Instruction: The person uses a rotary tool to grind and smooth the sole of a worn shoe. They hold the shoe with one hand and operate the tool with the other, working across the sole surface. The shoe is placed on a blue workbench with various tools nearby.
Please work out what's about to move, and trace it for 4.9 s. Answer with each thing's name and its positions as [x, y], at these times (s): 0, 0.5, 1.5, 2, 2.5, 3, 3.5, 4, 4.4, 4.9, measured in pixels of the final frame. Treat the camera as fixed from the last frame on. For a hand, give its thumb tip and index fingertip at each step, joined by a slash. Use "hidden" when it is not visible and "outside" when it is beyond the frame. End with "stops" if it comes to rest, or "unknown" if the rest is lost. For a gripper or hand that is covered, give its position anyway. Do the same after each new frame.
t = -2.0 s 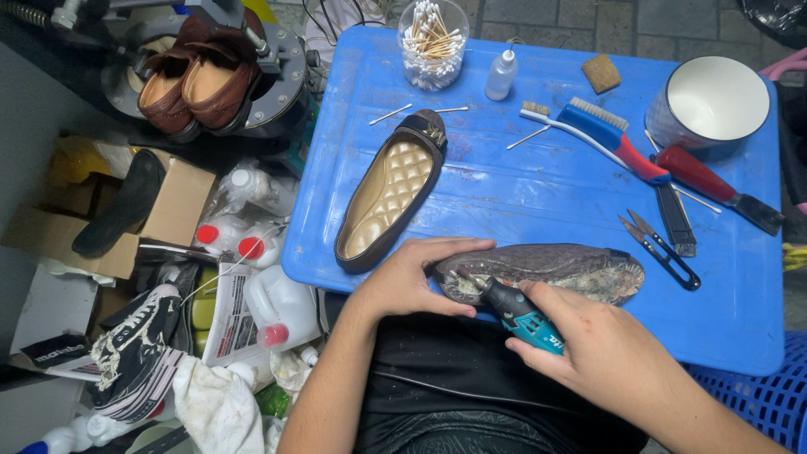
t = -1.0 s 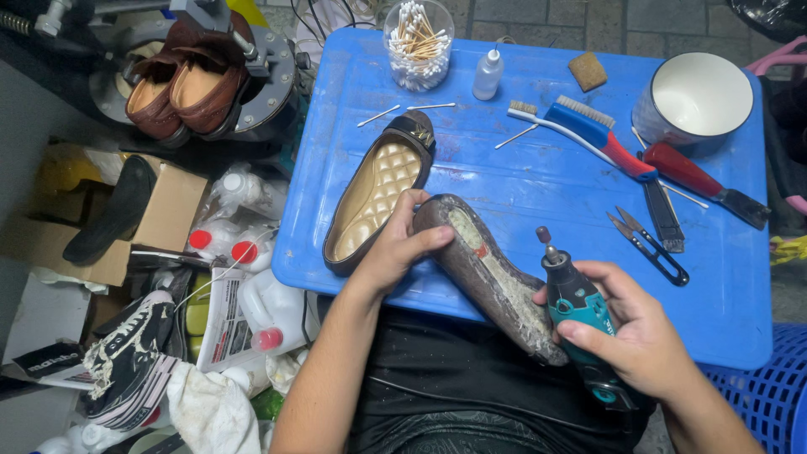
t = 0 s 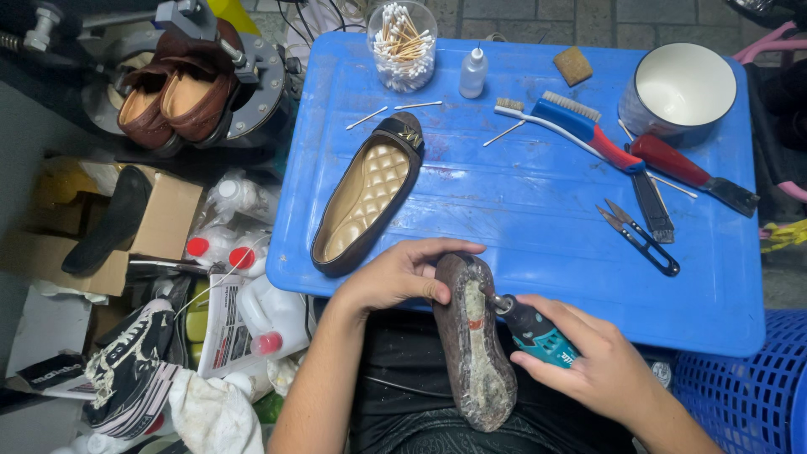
brown flat shoe with worn sole: [474, 340] [476, 344] [474, 346] [474, 345] [474, 346] [471, 345] [471, 344] [471, 345] [447, 336] [448, 339]
left hand: [453, 300]/[478, 249] [456, 302]/[485, 251] [458, 303]/[488, 249] [458, 305]/[487, 250] [457, 304]/[488, 250] [459, 302]/[487, 247] [457, 301]/[485, 246] [457, 301]/[484, 247] [445, 260]/[466, 232] [443, 271]/[459, 251]
right hand: [521, 362]/[524, 299] [518, 353]/[522, 292] [515, 355]/[511, 290] [514, 360]/[508, 296] [517, 357]/[511, 291] [519, 355]/[518, 293] [517, 359]/[509, 297] [516, 357]/[510, 295] [534, 358]/[533, 296] [532, 357]/[535, 295]

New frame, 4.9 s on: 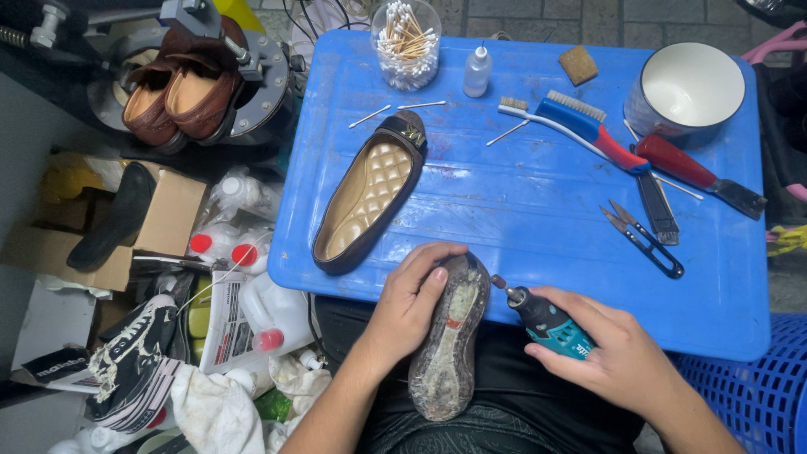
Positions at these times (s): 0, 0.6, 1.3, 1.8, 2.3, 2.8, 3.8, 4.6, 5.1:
brown flat shoe with worn sole: [449, 337] [447, 339] [449, 340] [445, 344] [430, 341] stops
teal and black rotary tool: [561, 333] [560, 334] [570, 312] [557, 333] [550, 326] stops
left hand: [444, 269]/[460, 248] [462, 295]/[456, 277] [458, 303]/[445, 287] [479, 335]/[470, 256] [472, 324]/[474, 247] [472, 326]/[476, 249] [474, 324]/[474, 247] [477, 324]/[475, 244] [481, 325]/[477, 246]
right hand: [534, 355]/[537, 292] [535, 357]/[539, 294] [543, 328]/[552, 271] [531, 354]/[522, 292] [526, 347]/[515, 284] [522, 349]/[512, 285] [521, 351]/[510, 288] [525, 350]/[519, 290] [526, 351]/[517, 286]

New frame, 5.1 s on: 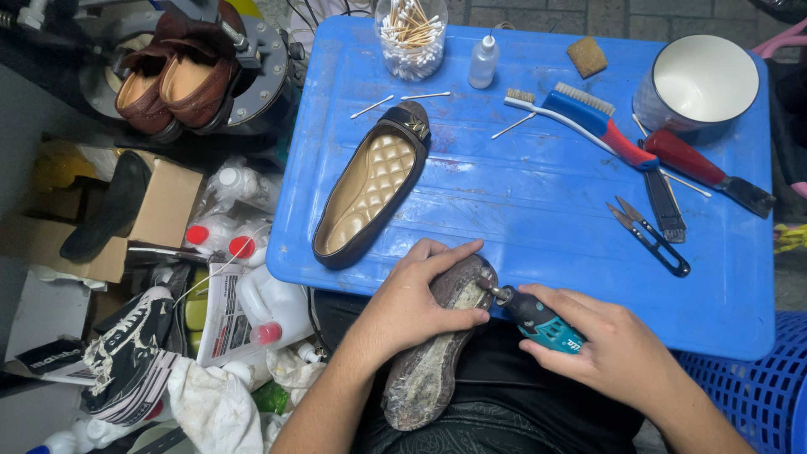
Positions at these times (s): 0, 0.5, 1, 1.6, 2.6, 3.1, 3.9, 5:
brown flat shoe with worn sole: [436, 343] [448, 306] [462, 293] stops
teal and black rotary tool: [550, 330] [585, 318] [571, 323] [561, 329] [555, 322] [547, 328] [540, 331] [547, 328]
left hand: [483, 325]/[479, 244] [492, 260]/[462, 208] [474, 314]/[458, 234] [477, 327]/[467, 231] stops
right hand: [528, 352]/[520, 286] [561, 320]/[568, 266] [551, 339]/[562, 274] [535, 346]/[551, 281] [533, 337]/[545, 270] [523, 345]/[531, 277] [519, 348]/[528, 280] [525, 344]/[534, 278]

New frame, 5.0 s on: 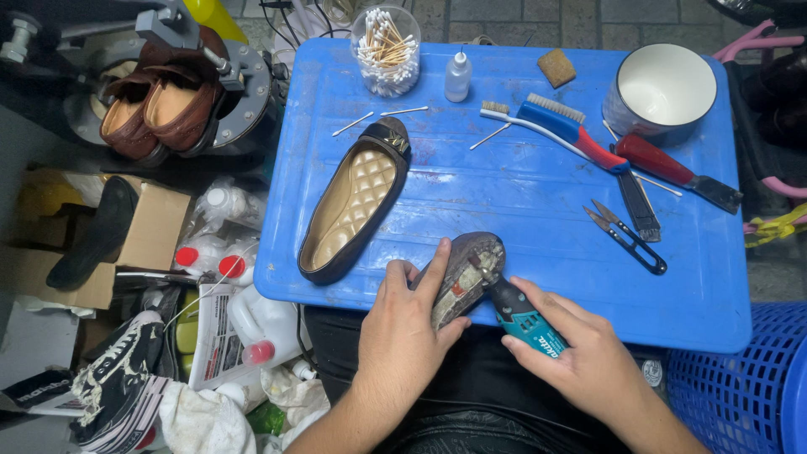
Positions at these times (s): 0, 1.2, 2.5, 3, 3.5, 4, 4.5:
teal and black rotary tool: [531, 328] [528, 323] [519, 329] [527, 316] [512, 333] [516, 329] [519, 325]
left hand: [468, 333]/[444, 238] [466, 328]/[441, 234] [464, 324]/[440, 231] [464, 327]/[439, 235] [464, 323]/[440, 230] [463, 326]/[436, 235] [462, 323]/[425, 230]
right hand: [510, 345]/[516, 280] [506, 341]/[515, 272] [500, 348]/[506, 282] [509, 334]/[520, 269] [495, 354]/[496, 288] [498, 351]/[505, 283] [499, 344]/[504, 276]

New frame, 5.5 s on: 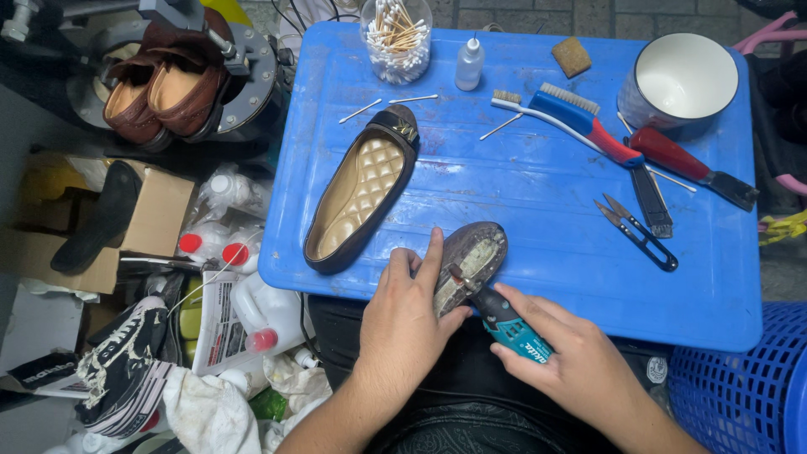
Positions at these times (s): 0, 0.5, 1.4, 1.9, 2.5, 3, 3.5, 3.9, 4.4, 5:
brown flat shoe with worn sole: [450, 291] [450, 292] [448, 291] [450, 292] [449, 291] [449, 291] [448, 292] [447, 292] [453, 268] [469, 288]
teal and black rotary tool: [516, 333] [516, 333] [517, 332] [521, 323] [519, 326] [523, 319] [516, 328] [523, 322] [563, 324] [572, 344]
left hand: [467, 318]/[435, 226] [467, 321]/[435, 228] [466, 319]/[433, 226] [466, 320]/[434, 227] [466, 321]/[434, 227] [466, 320]/[436, 226] [464, 320]/[433, 227] [466, 321]/[433, 226] [479, 292]/[430, 198] [464, 245]/[472, 223]
right hand: [500, 352]/[499, 282] [500, 356]/[498, 281] [501, 353]/[503, 285] [502, 343]/[507, 276] [505, 348]/[505, 281] [504, 337]/[509, 271] [501, 351]/[498, 278] [505, 343]/[509, 275] [542, 338]/[553, 269] [549, 359]/[558, 297]

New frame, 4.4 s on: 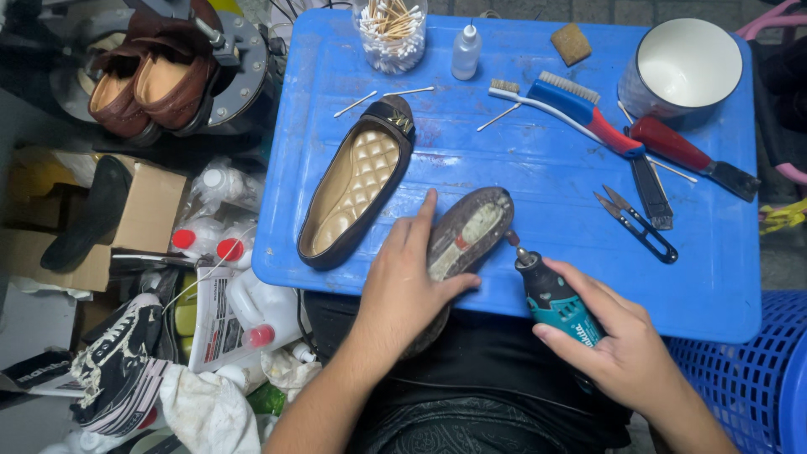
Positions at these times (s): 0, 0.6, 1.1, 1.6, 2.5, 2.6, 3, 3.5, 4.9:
brown flat shoe with worn sole: [451, 262] [468, 282] [466, 284] [465, 290] stops
teal and black rotary tool: [562, 318] [572, 338] [554, 321] [552, 312] [541, 311] [536, 319] [532, 324] [529, 326] [528, 329]
left hand: [478, 286]/[428, 191] [463, 239]/[471, 216] [461, 239]/[465, 218] [465, 247]/[467, 223] [462, 245]/[461, 221] stops
right hand: [542, 332]/[553, 263] [548, 353]/[558, 290] [534, 341]/[538, 280] [530, 331]/[535, 268] [520, 332]/[522, 266] [514, 338]/[515, 270] [511, 343]/[510, 277] [508, 345]/[507, 279] [508, 348]/[507, 284]

